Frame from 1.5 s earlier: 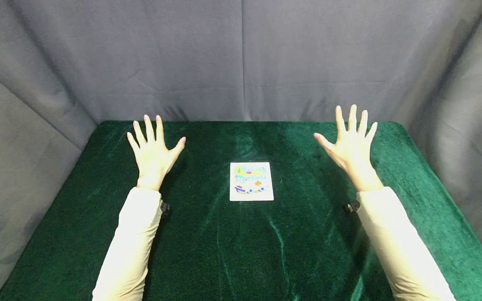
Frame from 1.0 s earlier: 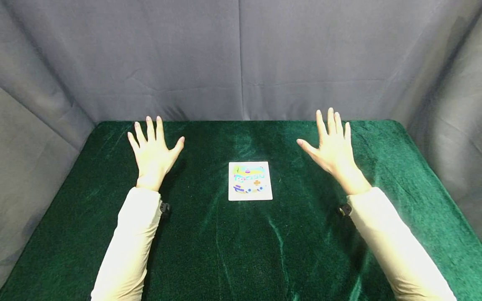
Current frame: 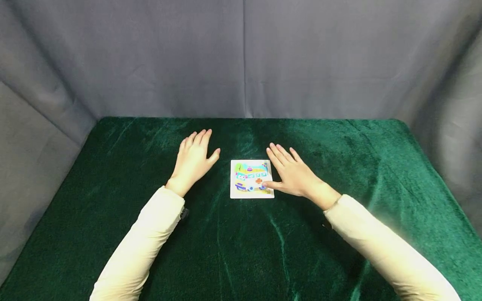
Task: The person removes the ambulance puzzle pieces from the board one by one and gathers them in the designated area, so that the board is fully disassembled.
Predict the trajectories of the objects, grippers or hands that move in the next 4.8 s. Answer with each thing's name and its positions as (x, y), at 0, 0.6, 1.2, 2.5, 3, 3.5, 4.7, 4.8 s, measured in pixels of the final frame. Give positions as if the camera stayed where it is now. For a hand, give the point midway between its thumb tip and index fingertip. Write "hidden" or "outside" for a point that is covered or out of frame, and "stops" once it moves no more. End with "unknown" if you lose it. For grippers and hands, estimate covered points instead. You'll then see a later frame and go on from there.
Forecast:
left hand: (217, 141) (234, 155) (241, 168) stops
right hand: (266, 165) (260, 173) (260, 174) unknown

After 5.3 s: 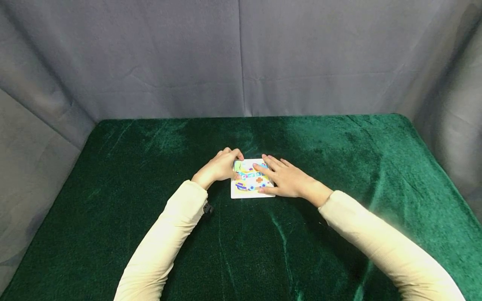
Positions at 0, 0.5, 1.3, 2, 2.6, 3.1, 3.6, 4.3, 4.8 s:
green corner puzzle piece: (239, 166) (239, 166) (240, 166) (225, 150) (189, 149) (164, 154) (154, 161) stops
left hand: (242, 167) (241, 167) (241, 164) (224, 147) (189, 144) (167, 153) (157, 158) (155, 160) (166, 151)

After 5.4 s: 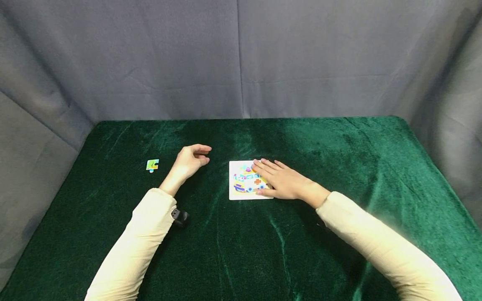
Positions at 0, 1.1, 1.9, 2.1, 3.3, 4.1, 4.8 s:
puzzle piece with purple siren: (248, 168) (248, 168) (249, 166) (249, 166) (244, 160) (210, 157) (180, 157)
left hand: (212, 153) (243, 165) (246, 166) (246, 166) (240, 158) (207, 153) (178, 154)

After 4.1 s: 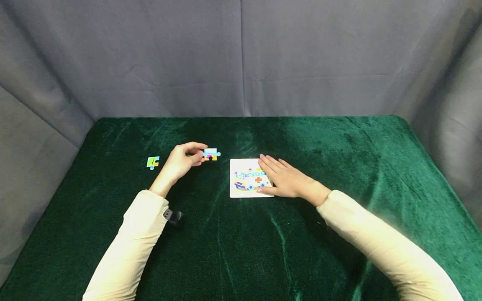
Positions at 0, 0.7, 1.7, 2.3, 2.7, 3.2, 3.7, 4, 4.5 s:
puzzle piece with purple siren: (211, 155) (181, 155) (172, 160) stops
left hand: (208, 151) (179, 152) (171, 156) (168, 158) (169, 157) (169, 155) (198, 150) (221, 153) (243, 159)

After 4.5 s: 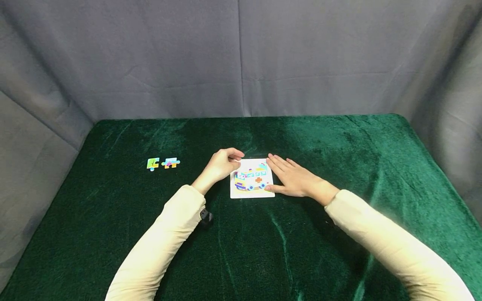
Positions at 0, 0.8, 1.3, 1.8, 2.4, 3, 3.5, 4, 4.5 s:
left hand: (243, 159) (257, 163) stops

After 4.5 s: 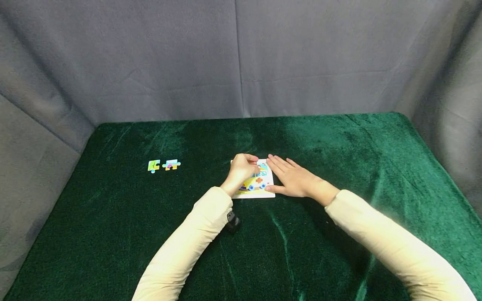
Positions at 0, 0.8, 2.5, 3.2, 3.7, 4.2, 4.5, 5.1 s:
blue and orange corner puzzle piece: (262, 166) (263, 166) (200, 159) (191, 161) stops
left hand: (258, 164) (260, 164) (200, 158) (191, 160) (191, 161) (190, 161) (190, 160) (218, 164)

